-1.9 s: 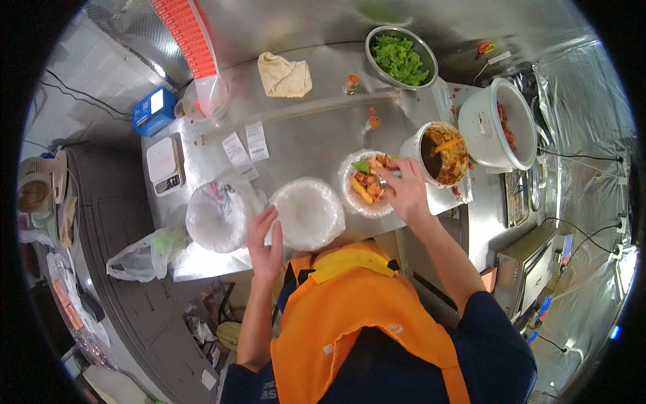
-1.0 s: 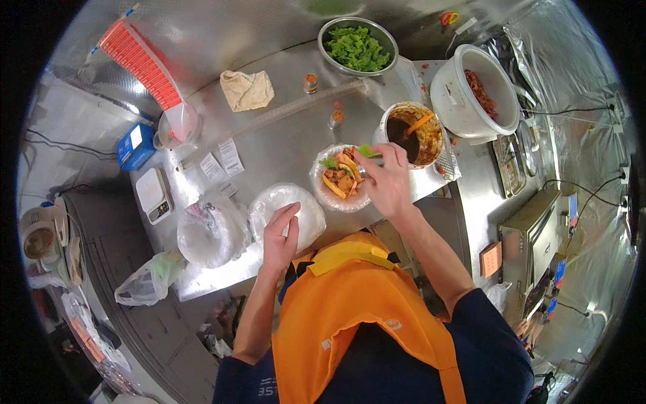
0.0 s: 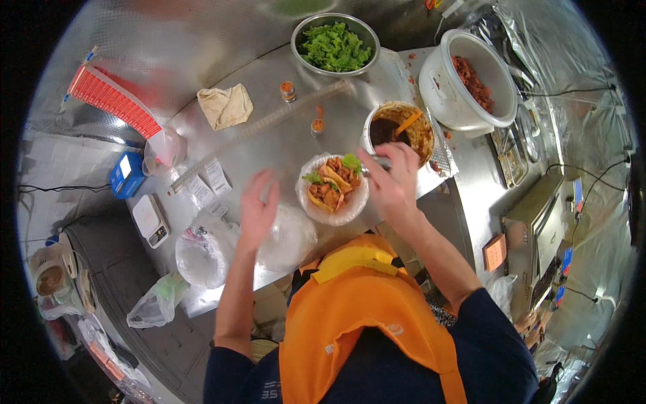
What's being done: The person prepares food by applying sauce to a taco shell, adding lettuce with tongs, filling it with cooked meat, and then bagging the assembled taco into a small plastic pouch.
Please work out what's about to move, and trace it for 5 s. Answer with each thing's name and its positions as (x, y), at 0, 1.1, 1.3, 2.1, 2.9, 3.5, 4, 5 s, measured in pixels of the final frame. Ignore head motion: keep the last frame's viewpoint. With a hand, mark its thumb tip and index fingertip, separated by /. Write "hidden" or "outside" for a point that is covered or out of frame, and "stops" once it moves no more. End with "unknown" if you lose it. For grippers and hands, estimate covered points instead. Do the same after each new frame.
gray seasoning shaker: (380, 162) (270, 154) stops
metal tongs: (510, 155) (510, 155) (510, 155) (510, 155) (510, 155) (510, 155) (507, 147) (497, 102)
left hand: (272, 183)/(272, 170) (282, 206)/(282, 188) (279, 214)/(278, 196) (312, 204)/(303, 168) (309, 209)/(318, 194) (308, 203)/(307, 182) (295, 203)/(284, 187) (295, 198)/(291, 187)
right hand: (376, 171)/(361, 152) (271, 162)/(267, 142) (270, 160)/(267, 143) (326, 210)/(341, 186) (336, 215)/(336, 194) (468, 134)/(486, 106) (507, 138)/(513, 147) (504, 124)/(505, 125)

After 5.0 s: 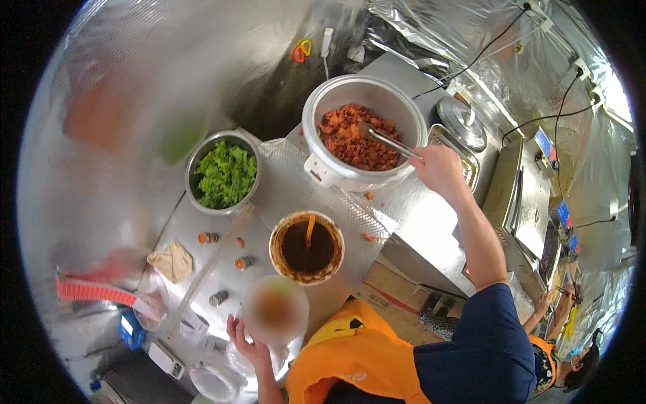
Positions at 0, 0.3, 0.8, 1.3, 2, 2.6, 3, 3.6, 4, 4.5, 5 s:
gray seasoning shaker: (219, 298) (219, 298) (219, 298) (219, 298) (219, 298) (219, 298) (219, 298) (219, 298) (219, 298) (253, 323) (275, 319)
metal tongs: (392, 142) (394, 143) (314, 335) (313, 342) (298, 327) (459, 171) (448, 165) stops
left hand: (251, 326)/(244, 319) (256, 329)/(246, 319) (269, 328)/(257, 317) (273, 320)/(262, 309) (271, 317)/(269, 309) (261, 320)/(258, 310) (245, 342)/(241, 338) (170, 267)/(165, 266) (177, 257)/(172, 261) (175, 256)/(174, 255) (184, 272)/(180, 264)
right hand: (412, 160)/(416, 157) (427, 158)/(432, 148) (338, 333)/(341, 326) (328, 338)/(336, 333) (330, 324)/(329, 307) (458, 187)/(460, 196) (438, 180)/(452, 170) (381, 284)/(372, 277) (227, 301)/(213, 288) (256, 331)/(252, 307) (287, 320)/(269, 312)

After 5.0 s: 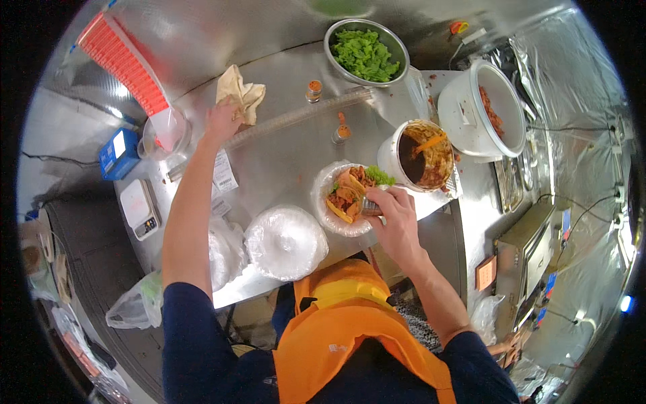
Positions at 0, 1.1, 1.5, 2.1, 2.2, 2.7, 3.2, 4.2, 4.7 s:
gray seasoning shaker: (371, 206) (292, 138) stops
left hand: (238, 120)/(238, 111) (318, 188)/(316, 185) (331, 175)/(324, 172) (325, 166)/(320, 159) (325, 164)/(320, 158) (333, 175)/(325, 156) (323, 177)/(321, 177) (300, 168)/(301, 162) (310, 178)/(304, 171)
right hand: (372, 216)/(370, 194) (330, 174)/(329, 154) (370, 204)/(374, 202) (370, 201)/(377, 201) (370, 202)/(377, 202) (375, 208)/(377, 213) (383, 189)/(381, 191) (336, 183)/(328, 177) (328, 176)/(323, 175)

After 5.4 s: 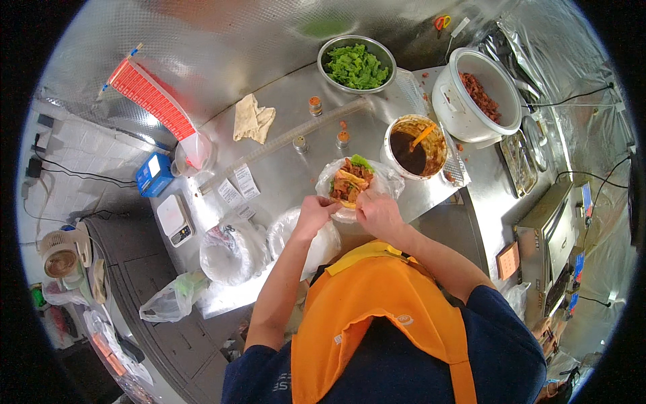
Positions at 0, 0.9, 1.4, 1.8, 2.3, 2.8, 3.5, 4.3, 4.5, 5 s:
left hand: (338, 203)/(333, 208) (318, 183)/(317, 183) (326, 175)/(326, 177) (325, 172)/(326, 175) (331, 172)/(321, 168) (326, 161)/(324, 159) (325, 175)/(317, 171) (346, 164)/(337, 158) (337, 157)/(340, 157) (347, 174)/(351, 154)
right hand: (359, 211)/(363, 206) (372, 177)/(381, 158) (378, 172)/(385, 168) (374, 165)/(374, 162) (367, 170)/(373, 155) (348, 160)/(347, 151) (359, 169)/(365, 162) (342, 161)/(330, 153) (344, 161)/(340, 151) (363, 171)/(352, 160)

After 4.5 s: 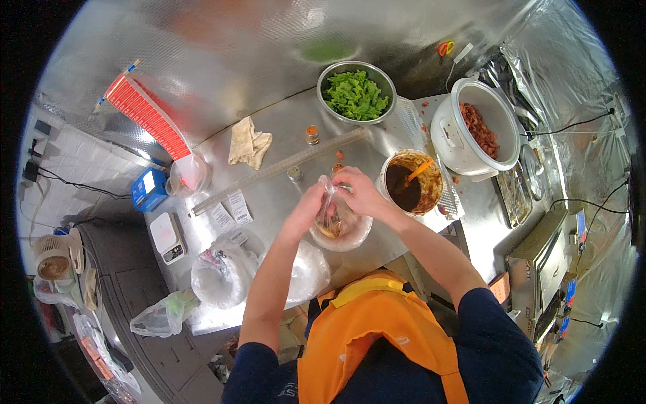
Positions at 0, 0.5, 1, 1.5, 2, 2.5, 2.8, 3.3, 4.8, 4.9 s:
meat taco with a large lettuce leaf: (342, 212) (343, 209) (343, 206) hidden hidden hidden hidden (349, 193) hidden hidden
small clear plastic pouch: (337, 216) (345, 215) (340, 213) (334, 218) (339, 208) (339, 217) (335, 220) (344, 206) (183, 312) (174, 318)
left hand: (330, 190)/(334, 190) (340, 209)/(344, 189) (317, 207)/(320, 199) (342, 206)/(343, 199) (339, 222)/(342, 216) (335, 214)/(335, 211) (333, 214)/(329, 212) (308, 193)/(317, 181) (153, 330)/(157, 334) (152, 332)/(157, 335)
right hand: (337, 195)/(333, 185) (355, 207)/(345, 196) (355, 208)/(352, 210) (338, 195)/(339, 189) (351, 211)/(350, 203) (343, 214)/(342, 211) (343, 216)/(344, 204) (368, 207)/(366, 205) (183, 317)/(178, 300) (179, 320)/(171, 302)

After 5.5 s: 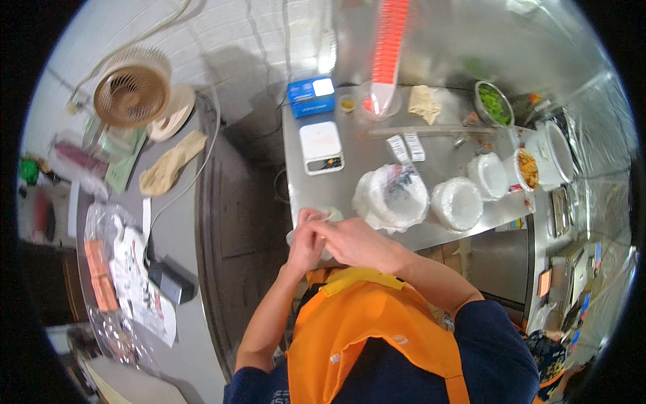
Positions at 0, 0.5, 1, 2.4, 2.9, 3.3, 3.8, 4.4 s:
white plastic takeaway bag with green item: (315, 234) (331, 232) (348, 236) (341, 217) (341, 217) (341, 217) (341, 217) (336, 220)
long strip of red stickers: (390, 45) (390, 45) (390, 45) (390, 45) (372, 45) (389, 38) (390, 40) (394, 62)
single red sticker: hidden hidden hidden hidden (371, 92) (384, 107) (383, 103) (422, 210)
left hand: (322, 228)/(323, 216) (320, 225)/(326, 216) (337, 229)/(328, 203) (315, 200)/(311, 186) (370, 101)/(361, 94) (384, 105)/(388, 102) (385, 112)/(386, 107) (324, 237)/(312, 217)
right hand: (328, 236)/(313, 220) (340, 249)/(335, 247) (346, 219)/(337, 212) (365, 215)/(364, 185) (394, 144)/(392, 132) (394, 105)/(392, 93) (399, 104)/(399, 95) (436, 197)/(431, 196)

